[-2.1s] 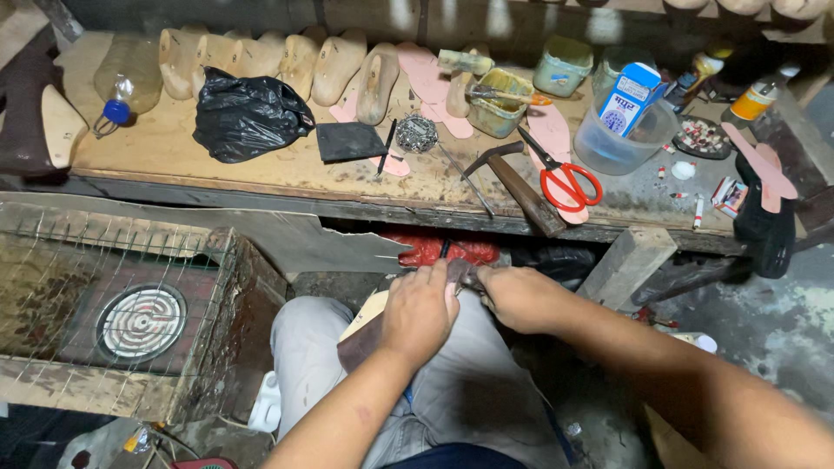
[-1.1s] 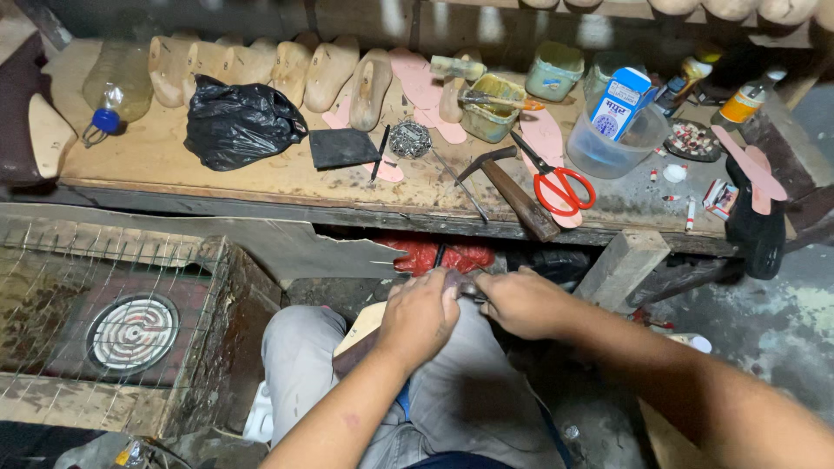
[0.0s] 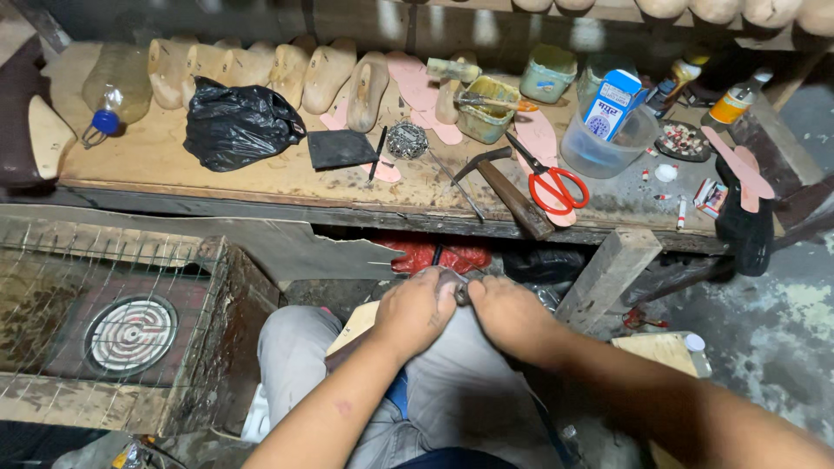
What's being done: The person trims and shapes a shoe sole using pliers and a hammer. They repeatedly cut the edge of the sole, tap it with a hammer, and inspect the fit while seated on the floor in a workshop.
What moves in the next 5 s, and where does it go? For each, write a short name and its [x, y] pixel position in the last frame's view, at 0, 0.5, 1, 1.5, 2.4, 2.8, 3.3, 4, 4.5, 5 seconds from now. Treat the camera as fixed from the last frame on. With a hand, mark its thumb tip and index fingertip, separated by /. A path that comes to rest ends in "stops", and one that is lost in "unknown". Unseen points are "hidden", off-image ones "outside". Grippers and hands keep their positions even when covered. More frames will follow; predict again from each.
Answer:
brown shoe on wooden last: [373, 328] [370, 326] [374, 331] [375, 329] [373, 332] [387, 322] [375, 325] [413, 308] stops
metal pincer pliers: [468, 290] [456, 306] [467, 311] [470, 308] [459, 312] [455, 303] [425, 369] [459, 298] [463, 301] [455, 302]
left hand: [449, 290]/[439, 275] [443, 295]/[442, 274] [451, 309]/[445, 284] [447, 306]/[442, 281] [439, 311]/[438, 282] [432, 300]/[433, 278] [444, 298]/[448, 278] [428, 294]/[435, 277] [436, 299]/[439, 278] [432, 288]/[436, 278]
right hand: [482, 306]/[480, 298] [473, 318]/[475, 312] [490, 326]/[486, 318] [480, 322]/[484, 306] [480, 329]/[478, 316] [465, 320]/[463, 303] [447, 362]/[450, 356] [465, 326]/[465, 308] [476, 324]/[481, 310] [462, 316]/[468, 301]

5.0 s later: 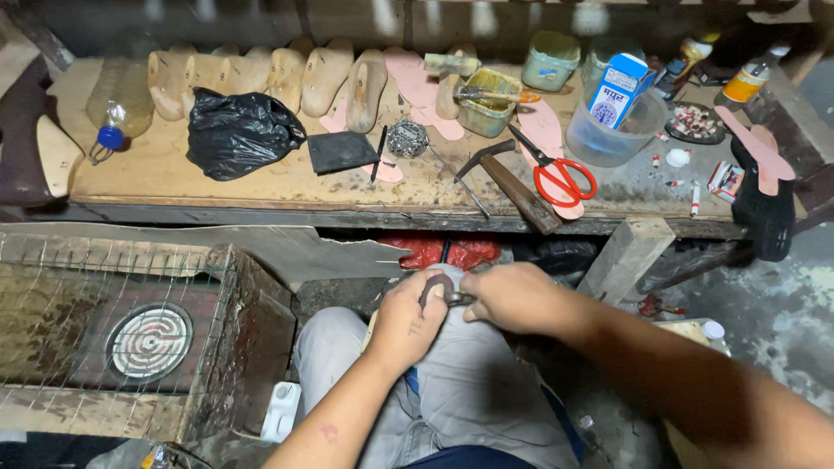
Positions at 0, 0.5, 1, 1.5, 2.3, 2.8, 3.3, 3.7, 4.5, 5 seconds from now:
brown shoe on wooden last: [420, 305] [417, 308] [419, 320] [424, 305] [424, 310] [425, 310] [434, 307] [435, 312] [437, 318] [432, 306]
metal pincer pliers: [463, 300] [453, 313] [480, 246] [419, 194] [428, 195] stops
wooden-handled hammer: [516, 186] [516, 186] [516, 186] [516, 186] [514, 254] [497, 295] [500, 308] [513, 298] [493, 266] [479, 308]
left hand: [440, 287]/[443, 276] [433, 296]/[435, 281] [437, 297]/[439, 275] [442, 304]/[440, 292] [451, 304]/[440, 299] [447, 316]/[437, 297] [466, 311]/[453, 287] [454, 321]/[453, 299] [455, 328]/[454, 303] [450, 318]/[441, 288]
right hand: [472, 313]/[477, 297] [438, 350]/[464, 354] [460, 264]/[473, 262] [435, 201]/[442, 174] [508, 271]/[502, 276] [494, 331]/[491, 291] [500, 330]/[500, 312] [491, 312]/[499, 326] [467, 312]/[475, 301] [451, 317]/[459, 308]

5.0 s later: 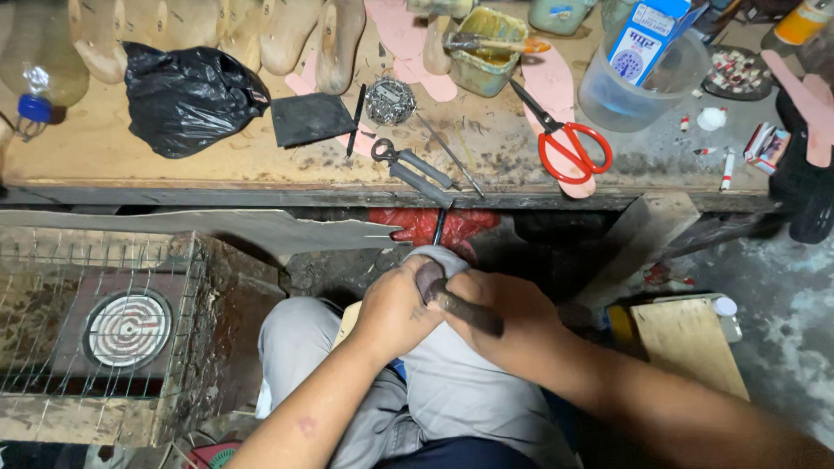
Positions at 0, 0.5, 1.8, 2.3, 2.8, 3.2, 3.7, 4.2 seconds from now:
brown shoe on wooden last: [422, 289] [408, 333] [411, 332] [416, 327] [423, 331] [426, 332] [423, 332] [335, 284]
wooden-handled hammer: [469, 307] [459, 222] [432, 286] [495, 236] [424, 273] [424, 248] [484, 222] [476, 237]
left hand: [442, 303]/[433, 269] [412, 270]/[445, 262] [368, 226]/[412, 236] [376, 231]/[416, 239] [387, 233]/[430, 244] [391, 234]/[422, 231] [381, 234]/[417, 233] [351, 251]/[349, 226]
right hand: [442, 305]/[451, 294] [431, 254]/[427, 251] [445, 312]/[445, 291] [477, 284]/[480, 272] [433, 283]/[449, 258] [440, 275]/[458, 266] [460, 252]/[467, 243] [477, 274]/[475, 226]

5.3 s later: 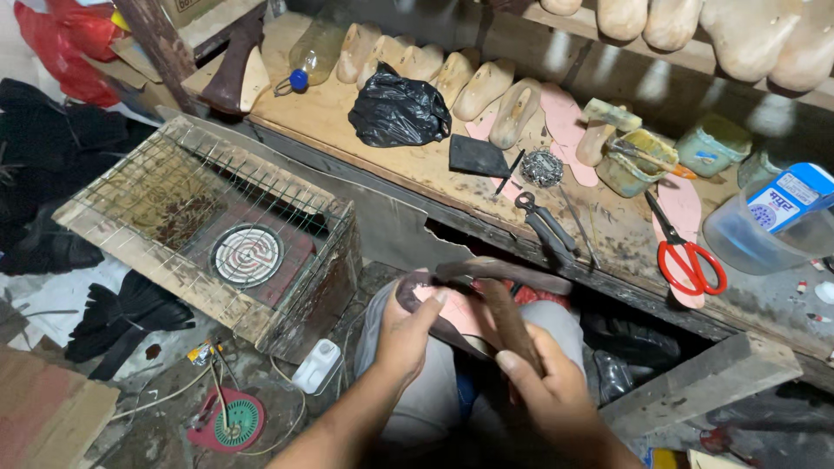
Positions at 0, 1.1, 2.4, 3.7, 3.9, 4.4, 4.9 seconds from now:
brown shoe on wooden last: [450, 314] [472, 308] [446, 299] [462, 338] [461, 340] [443, 291] [450, 286]
wooden-handled hammer: [504, 313] [477, 317] [547, 315] [659, 363] [564, 347] [646, 267] [656, 272]
left hand: [443, 290]/[435, 266] [453, 289]/[448, 280] [439, 280]/[425, 249] [492, 334]/[498, 316] [494, 338]/[498, 317] [441, 293]/[444, 248] [432, 256]/[434, 217]
right hand: [505, 357]/[506, 323] [485, 352]/[507, 326] [535, 359]/[540, 356] [606, 396]/[616, 385] [551, 386]/[564, 383] [638, 299]/[669, 279] [551, 293]/[542, 284]

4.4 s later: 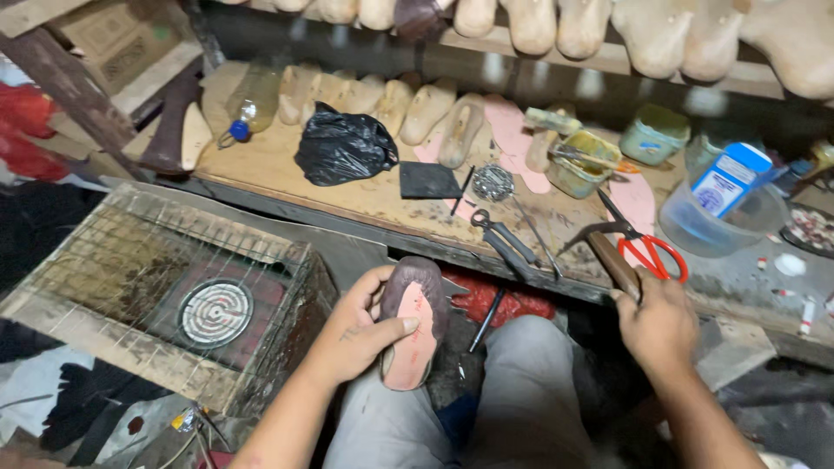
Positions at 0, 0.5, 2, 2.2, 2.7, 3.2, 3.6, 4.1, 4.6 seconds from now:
brown shoe on wooden last: [413, 322] [417, 318] [394, 290] [396, 298] [422, 322] [434, 405] [420, 415] [395, 427] [398, 446]
left hand: [411, 325]/[409, 277] [393, 291]/[392, 249] [370, 270]/[380, 266] [385, 288]/[380, 264] [427, 336]/[411, 283] [427, 382]/[435, 347] [401, 368]/[412, 345] [385, 393]/[400, 385] [390, 434]/[389, 419]
right hand: [614, 292]/[641, 268] [525, 302]/[517, 293] [428, 322]/[409, 318] [439, 309]/[414, 313] [462, 306]/[448, 320] [448, 334]/[429, 309] [428, 378]/[425, 321] [393, 460]/[416, 449] [417, 411]/[425, 413]

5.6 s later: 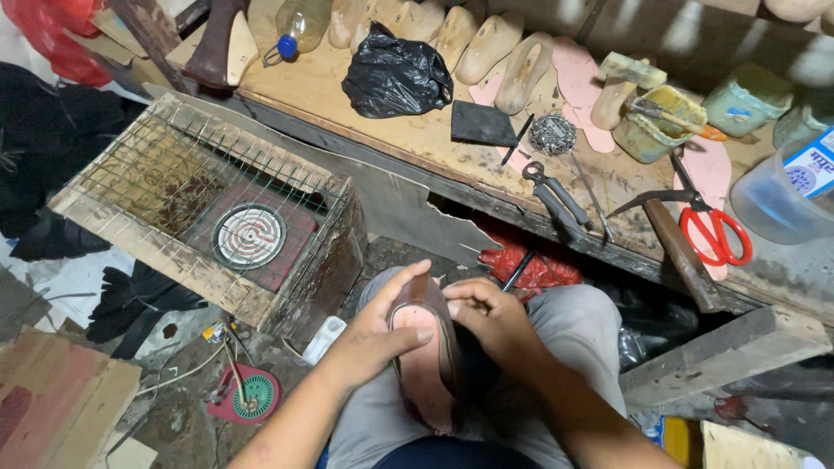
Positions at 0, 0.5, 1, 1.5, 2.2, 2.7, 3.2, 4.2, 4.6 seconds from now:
brown shoe on wooden last: [425, 352] [447, 351] [461, 364] [470, 366] [404, 272] [398, 260] [387, 255] [411, 249] [441, 241]
thin metal awl: [593, 199] [593, 199] [593, 199] [593, 199] [582, 176] [584, 181] [601, 184] [458, 261] [463, 270]
left hand: [425, 336]/[424, 267] [453, 324]/[441, 264] [476, 342]/[465, 277] [501, 346]/[489, 290] [415, 283]/[387, 213] [410, 276]/[378, 201] [393, 268]/[356, 184] [429, 271]/[395, 199] [456, 262]/[427, 190]
right hand: [452, 307]/[442, 296] [466, 306]/[462, 286] [483, 302]/[475, 295] [508, 329]/[503, 318] [600, 198]/[601, 195] [593, 199]/[602, 188] [582, 186]/[612, 189] [469, 280]/[447, 275] [488, 306]/[476, 274]

